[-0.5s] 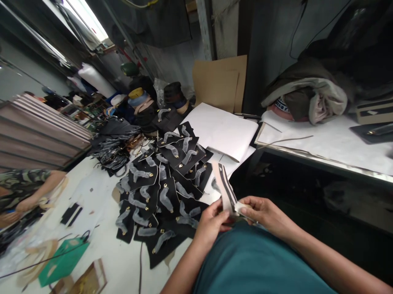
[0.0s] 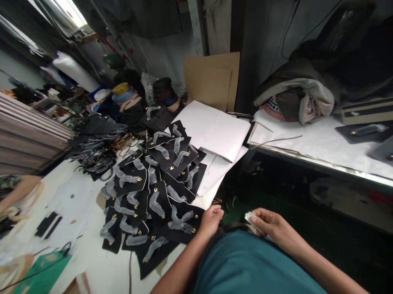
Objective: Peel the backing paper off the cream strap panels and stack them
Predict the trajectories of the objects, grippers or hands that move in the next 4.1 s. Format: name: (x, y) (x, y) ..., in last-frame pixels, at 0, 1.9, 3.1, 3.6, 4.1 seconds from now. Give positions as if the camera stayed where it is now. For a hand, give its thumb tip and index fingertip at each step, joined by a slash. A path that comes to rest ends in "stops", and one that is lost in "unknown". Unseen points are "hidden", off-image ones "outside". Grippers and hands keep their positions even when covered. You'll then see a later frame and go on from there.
cream and black strap panel: hidden (250, 203) (241, 173) (253, 182) outside
strip of tape with backing paper: (251, 218) (264, 216) (260, 202) (275, 213) (292, 224)
left hand: (222, 212)/(221, 208) (250, 206)/(248, 208) (251, 194)/(246, 188) (269, 195)/(262, 186) (275, 156)/(269, 153)
right hand: (251, 216)/(254, 227) (263, 212)/(264, 223) (252, 199)/(258, 210) (264, 226)/(266, 226) (293, 223)/(294, 230)

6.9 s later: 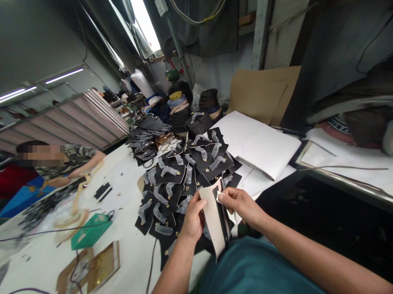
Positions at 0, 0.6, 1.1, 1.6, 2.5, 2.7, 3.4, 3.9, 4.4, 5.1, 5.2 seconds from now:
cream and black strap panel: (216, 218) (218, 215) (213, 217) (212, 215) (215, 187) (228, 183) (315, 188) hidden hidden hidden hidden
cream and black strap panel: hidden hidden hidden hidden hidden hidden hidden hidden (215, 223) (213, 217) (213, 214)
strip of tape with backing paper: (220, 198) (223, 205) (224, 211) (224, 217) hidden hidden hidden (364, 256) (285, 242) (270, 234) (269, 235)
left hand: (207, 201)/(209, 191) (216, 192)/(217, 190) (208, 200)/(206, 197) (217, 222)/(217, 220) (225, 204)/(225, 202) (239, 200)/(238, 199) (324, 202)/(316, 196) outside/(386, 162) (240, 244)/(231, 225) (224, 230)/(227, 229) (222, 227)/(225, 228)
right hand: (218, 195)/(225, 204) (218, 197)/(222, 204) (223, 214)/(222, 215) (223, 218)/(228, 223) (227, 210)/(233, 216) (242, 210)/(244, 216) (344, 250)/(348, 252) (370, 254)/(359, 259) (281, 233)/(286, 247) (267, 228)/(272, 238) (267, 229)/(270, 238)

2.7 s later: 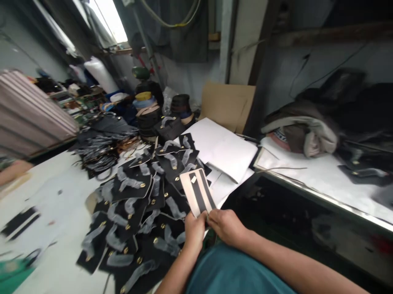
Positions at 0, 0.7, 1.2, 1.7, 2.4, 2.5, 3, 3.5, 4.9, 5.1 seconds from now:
cream and black strap panel: (198, 194) (269, 191) hidden hidden hidden hidden hidden hidden hidden hidden
cream and black strap panel: hidden hidden hidden (185, 240) (184, 233) (184, 230) (215, 231) (230, 227) (228, 221) (214, 206)
strip of tape with backing paper: hidden hidden (301, 248) (247, 249) (236, 243) (234, 244) (219, 225) (227, 214) (230, 206) (235, 199)
left hand: (208, 212)/(207, 210) (275, 203)/(270, 198) (320, 176)/(309, 168) (210, 258)/(202, 238) (195, 245)/(198, 243) (192, 243)/(195, 243) (198, 221)/(196, 222) (225, 216)/(216, 209) (224, 223)/(226, 218) (218, 214)/(217, 210)
right hand: (210, 223)/(213, 228) (289, 245)/(291, 246) (304, 246)/(298, 250) (244, 241)/(249, 253) (233, 238)/(237, 246) (233, 239)/(236, 247) (218, 223)/(227, 230) (226, 212)/(229, 223) (228, 204)/(231, 214) (235, 199)/(239, 207)

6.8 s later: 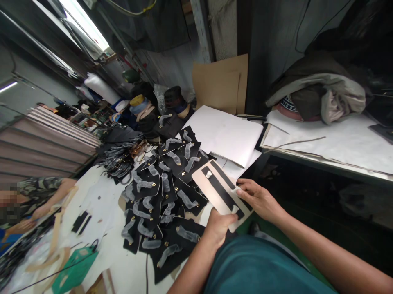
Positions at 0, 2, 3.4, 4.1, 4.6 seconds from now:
cream and black strap panel: (222, 194) outside hidden hidden hidden
cream and black strap panel: (188, 234) hidden (191, 236) (179, 232) (178, 237)
strip of tape with backing paper: (238, 190) (314, 254) (207, 240) (184, 223) (190, 223)
left hand: (242, 217)/(236, 201) (303, 195)/(296, 193) (203, 250)/(203, 234) (177, 224)/(183, 217) (181, 226)/(187, 219)
right hand: (238, 191)/(240, 197) (318, 253)/(316, 263) (203, 237)/(213, 245) (183, 224)/(194, 228) (184, 225)/(193, 230)

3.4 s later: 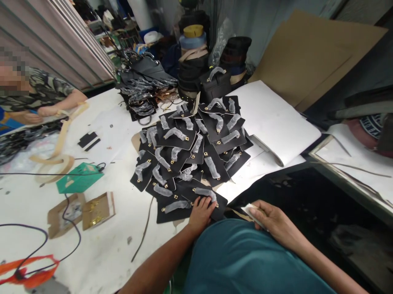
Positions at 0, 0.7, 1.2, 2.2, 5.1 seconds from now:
cream and black strap panel: (206, 198) (234, 192) (232, 195) (217, 192) hidden
strip of tape with backing paper: (250, 212) (242, 186) (244, 188) (237, 199) (284, 232)
left hand: (212, 214)/(217, 202) (230, 184)/(233, 179) (240, 187)/(240, 183) (215, 194)/(213, 186) unknown
right hand: (250, 207)/(252, 218) (247, 186)/(248, 195) (239, 187)/(241, 196) (235, 198)/(239, 205) (288, 234)/(279, 236)

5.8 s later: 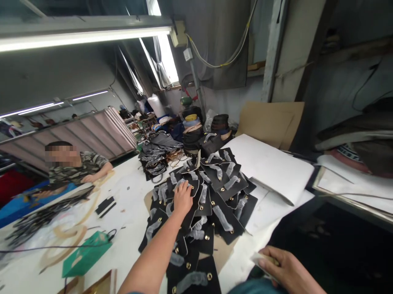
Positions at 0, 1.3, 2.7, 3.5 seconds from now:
cream and black strap panel: (184, 188) (262, 226) (255, 245) (244, 225)
strip of tape with backing paper: (259, 259) (267, 211) (266, 244) (263, 239)
left hand: (190, 197)/(192, 187) (260, 201)/(263, 205) (251, 236)/(248, 230) (248, 239)/(252, 242)
right hand: (257, 260)/(265, 274) (260, 208)/(270, 222) (266, 240)/(275, 256) (265, 239)/(271, 254)

